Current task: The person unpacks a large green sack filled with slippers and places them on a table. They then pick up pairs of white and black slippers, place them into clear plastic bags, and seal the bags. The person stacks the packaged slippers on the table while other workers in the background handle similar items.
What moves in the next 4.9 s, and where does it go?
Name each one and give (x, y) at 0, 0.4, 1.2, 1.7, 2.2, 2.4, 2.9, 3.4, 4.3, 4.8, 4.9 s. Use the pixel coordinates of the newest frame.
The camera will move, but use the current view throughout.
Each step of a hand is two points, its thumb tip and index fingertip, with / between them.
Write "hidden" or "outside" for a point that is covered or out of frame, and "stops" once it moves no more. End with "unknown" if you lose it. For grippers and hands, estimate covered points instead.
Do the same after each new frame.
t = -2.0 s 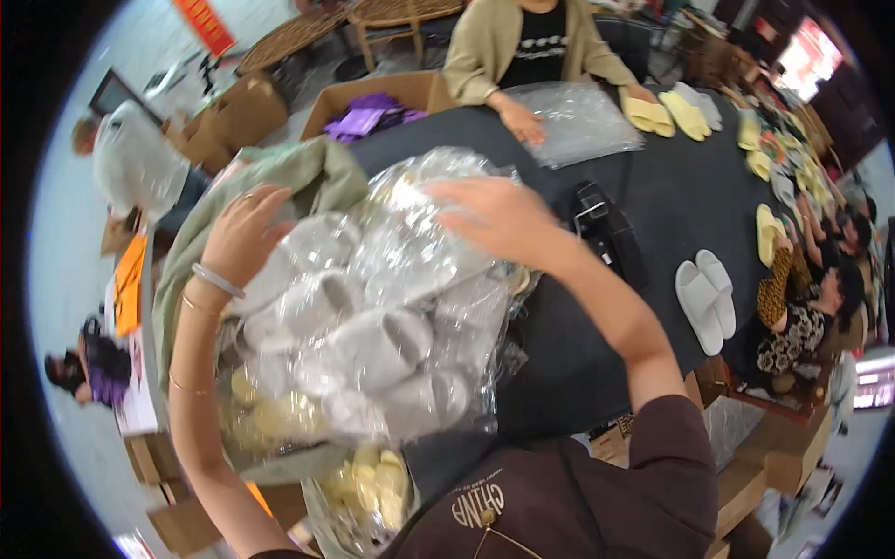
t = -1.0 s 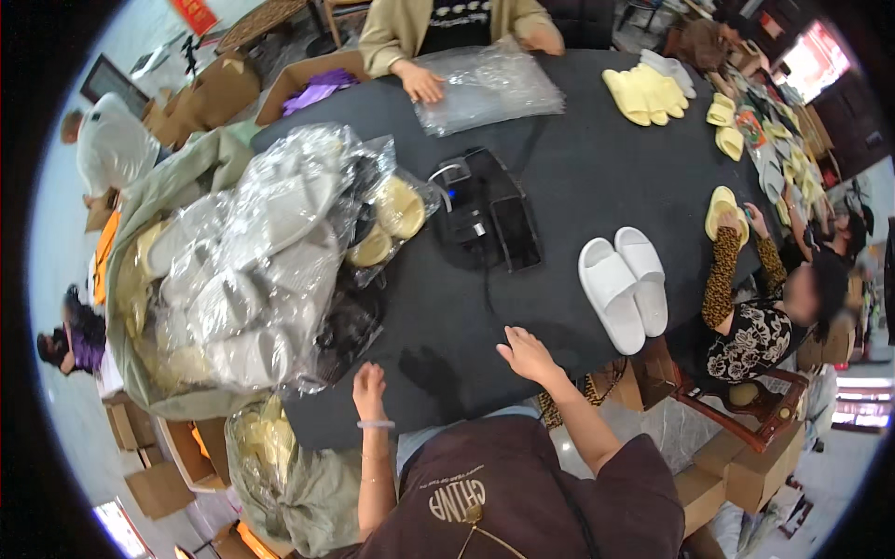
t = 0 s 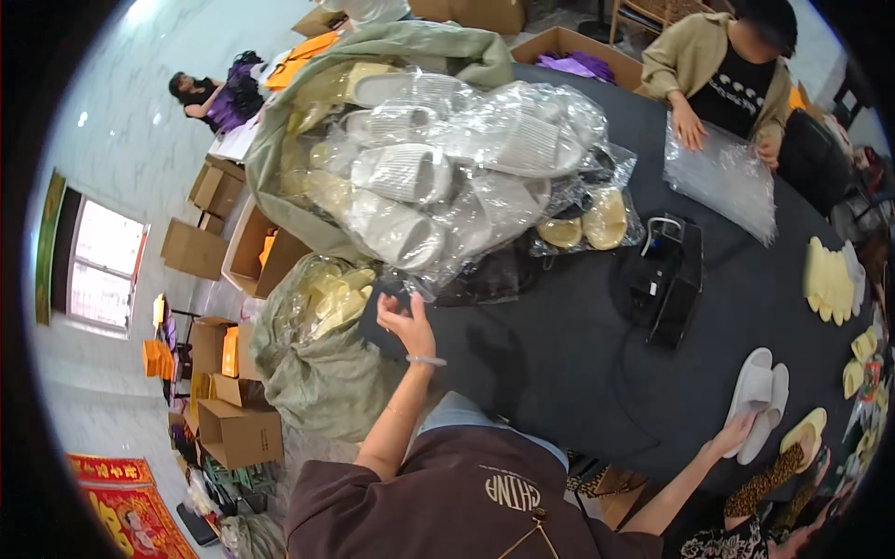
pair of white slippers: (399, 200) (389, 202) (531, 305) (532, 322) (499, 355) (500, 357) (507, 352) (507, 352) (516, 346) (509, 328) (509, 329)
clear plastic bag: (399, 204) (389, 206) (528, 308) (539, 323) (507, 358) (505, 356) (508, 352) (508, 352) (515, 347) (509, 324) (509, 327)
pair of white slippers: (492, 210) (492, 210) (492, 210) (492, 210) (492, 210) (492, 210) (480, 214) (524, 171) stops
clear plastic bag: (489, 214) (489, 214) (489, 214) (489, 214) (489, 214) (489, 214) (473, 217) (514, 171) (525, 174) stops
pair of white slippers: hidden hidden (422, 186) (422, 186) (422, 186) (422, 186) (422, 186) (452, 165) (464, 162) stops
clear plastic bag: hidden hidden (419, 190) (419, 190) (419, 190) (419, 190) (419, 190) (450, 169) (462, 168) stops
left hand: (414, 296)/(383, 295) (376, 238)/(376, 243) (463, 338)/(485, 297) (490, 294)/(487, 291) (495, 299)/(507, 295) (489, 297)/(500, 285) (447, 270)/(433, 269) (491, 224)/(481, 223) (452, 293)/(451, 297) (427, 320)/(419, 325) (429, 331)/(419, 334)
right hand: (741, 412)/(749, 411) (639, 376)/(639, 361) (562, 396)/(566, 385) (556, 396)/(562, 384) (600, 416)/(605, 407) (576, 409)/(577, 393) (468, 282)/(492, 241) (534, 206)/(543, 175) (566, 368)/(573, 375) (527, 353)/(528, 336) (509, 346)/(508, 330)

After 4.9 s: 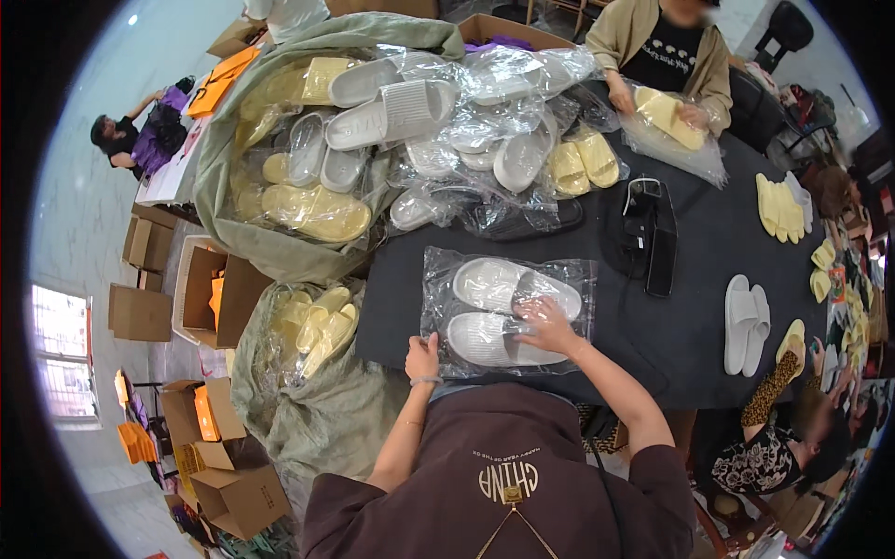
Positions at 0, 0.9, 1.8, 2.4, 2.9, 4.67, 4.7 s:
pair of white slippers: (512, 313) (553, 260) (535, 310) (501, 319) (545, 311) (719, 350) (719, 350)
clear plastic bag: (509, 312) (448, 305) (463, 314) (501, 317) (497, 319) (502, 309) (502, 309)
clear plastic bag: (400, 95) (400, 95) (400, 95) (400, 95) (400, 95) (444, 107) (448, 108)
left hand: (435, 334)/(424, 341) (425, 359)/(404, 354) (397, 334)/(383, 334) (419, 290)/(416, 290) (437, 290)/(423, 261) (419, 112)/(398, 125) (416, 114)/(393, 130)
right hand: (526, 327)/(521, 313) (571, 265)/(562, 255) (535, 310)/(540, 303) (503, 322)/(502, 315) (547, 309)/(550, 300) (548, 337)/(544, 321) (550, 337)/(546, 323)

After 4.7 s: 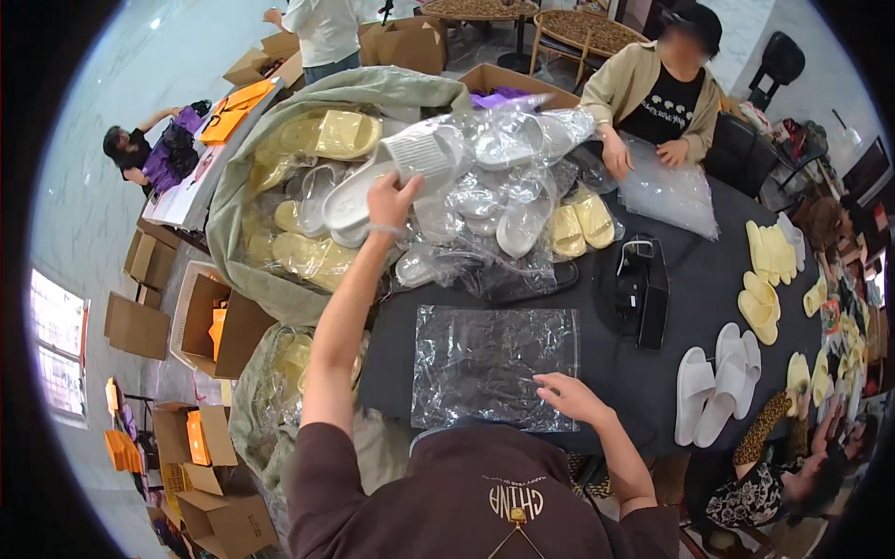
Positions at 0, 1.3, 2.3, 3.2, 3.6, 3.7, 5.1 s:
pair of white slippers: (397, 177) (480, 374) (498, 364) (632, 345) (644, 324) (618, 321) (532, 365)
clear plastic bag: (447, 175) (561, 308) (561, 308) (413, 267) (481, 354) (508, 361) (498, 367)
left hand: (418, 181)/(395, 195) (440, 370)/(433, 351) (474, 313)/(468, 293) (399, 330)/(407, 331) (507, 400)/(515, 411) (518, 407)/(532, 420) (436, 338)/(414, 333)
right hand: (541, 393)/(538, 379) (499, 417)/(514, 385) (493, 361)/(505, 348) (597, 369)/(601, 341) (656, 330)/(640, 307) (646, 321)/(626, 305) (539, 364)/(547, 353)

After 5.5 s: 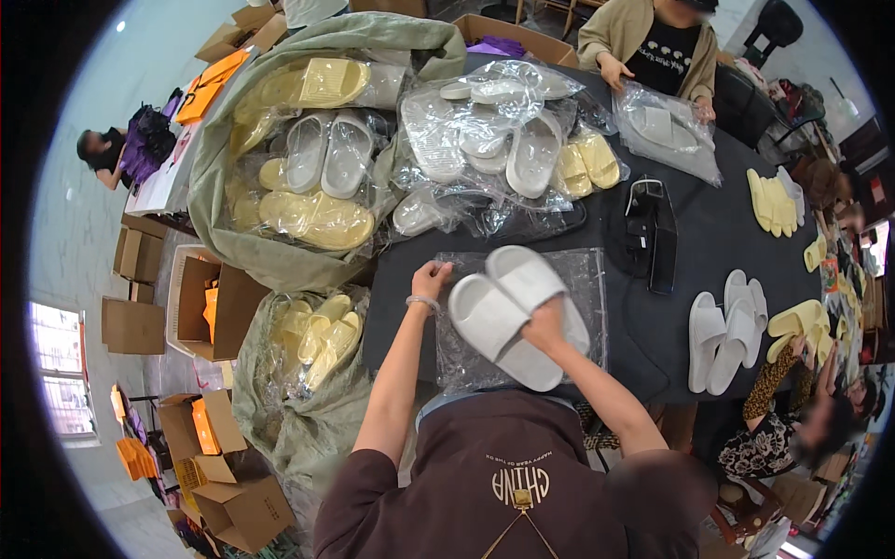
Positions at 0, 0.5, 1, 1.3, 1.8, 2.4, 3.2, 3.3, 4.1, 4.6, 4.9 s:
pair of white slippers: (519, 316) (541, 307) (542, 309) (528, 321) (706, 225) (737, 308) (712, 299) stops
clear plastic bag: (519, 319) (502, 311) (500, 310) (498, 316) (504, 310) stops
pair of white slippers: (517, 150) (517, 150) (517, 150) (517, 150) (517, 150) (517, 150) (520, 165) (525, 186) (532, 120) (518, 173) (535, 177)
clear plastic bag: (515, 154) (515, 154) (515, 154) (515, 154) (515, 154) (515, 154) (515, 174) (520, 195) (522, 132) outside (611, 172)
left hand: (448, 266)/(442, 274) (428, 262)/(417, 254) (454, 377)/(446, 342) (460, 365)/(450, 332) (458, 362)/(448, 328) (459, 360)/(452, 327) (482, 225)/(478, 223) (488, 228)/(479, 223) (446, 217)/(460, 215) (476, 203)/(446, 191) (423, 192)/(423, 172)
right hand: (523, 319)/(525, 303) (542, 307)/(552, 291) (542, 308)/(549, 290) (528, 320)/(532, 300) (687, 273)/(691, 249) (739, 308)/(745, 301) (511, 243)/(509, 251) (514, 256)/(512, 265) (584, 89)/(583, 90) outside (721, 178)/(701, 145)

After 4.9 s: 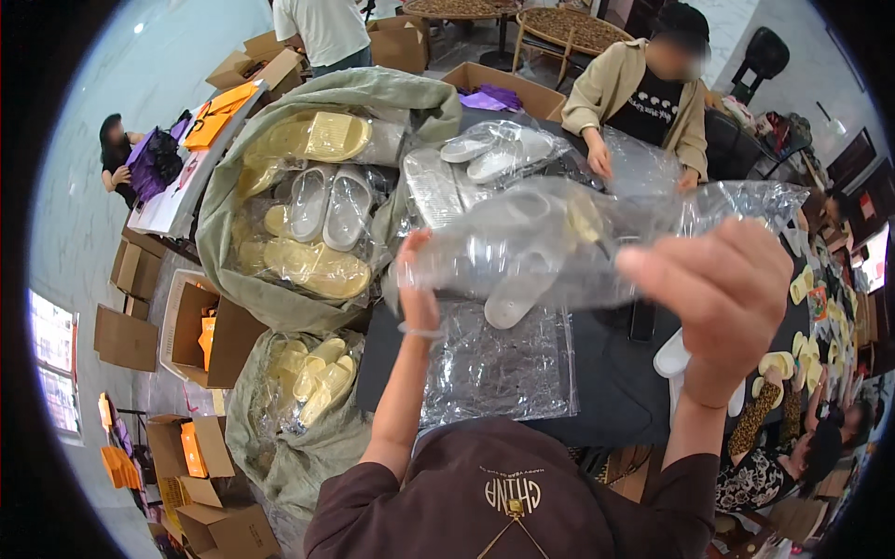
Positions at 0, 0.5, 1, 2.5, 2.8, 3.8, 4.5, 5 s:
pair of white slippers: (517, 259) (517, 259) (522, 239) (481, 363) (491, 364) (548, 363) (532, 358) (506, 372)
clear plastic bag: (587, 245) (511, 351) (491, 358) stops
left hand: (422, 254)/(422, 233) (439, 352)/(448, 350) (417, 391)/(419, 391) (427, 393)/(414, 379) (434, 381)/(422, 357) (422, 318)/(407, 307) (436, 391)/(436, 329) (430, 420)/(430, 364)
right hand: (657, 272)/(634, 254) (528, 264)/(516, 258) (522, 223)/(540, 238) (479, 365)/(484, 349) (491, 364)/(488, 349) (551, 359)/(559, 342) (538, 358)/(542, 347) (516, 375)/(518, 368)

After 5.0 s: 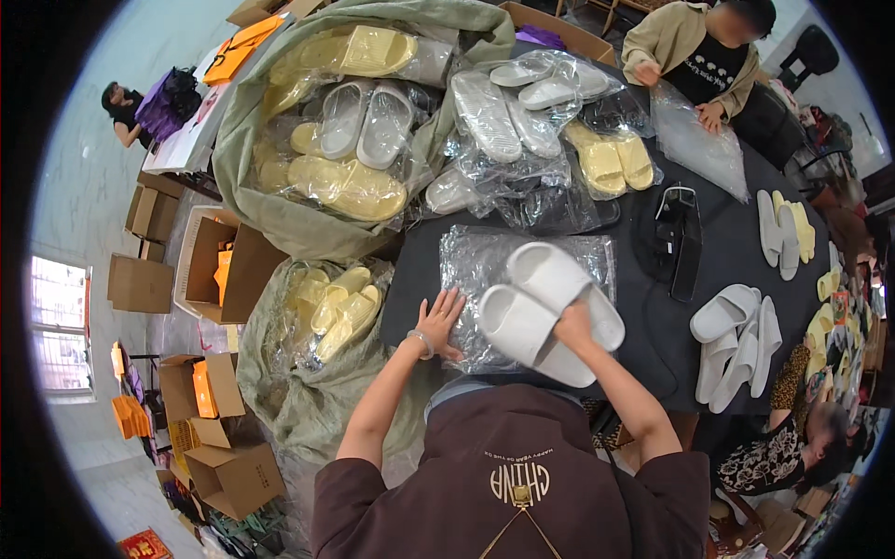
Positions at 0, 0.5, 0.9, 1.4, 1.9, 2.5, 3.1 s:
pair of white slippers: (550, 312) (578, 311) (590, 289) (734, 297) (755, 327) (760, 335) (760, 335)
pair of white slippers: (503, 116) (503, 116) (503, 116) (503, 116) (503, 116) (511, 127) (531, 159)
clear plastic bag: (503, 127) (503, 127) (503, 127) (503, 127) (503, 127) (510, 135) (535, 164)
left hand: (457, 361)/(461, 299) (448, 365)/(462, 299) (438, 362)/(461, 299) (432, 324)/(459, 301) (486, 198)/(449, 188) (498, 146)/(500, 156) (507, 225)/(511, 218)
right hand: (552, 317)/(554, 310) (579, 313)/(580, 305) (591, 285)/(588, 280) (741, 304)/(745, 307) (751, 318)/(759, 335) (547, 196)/(557, 159) (610, 107)/(602, 98)

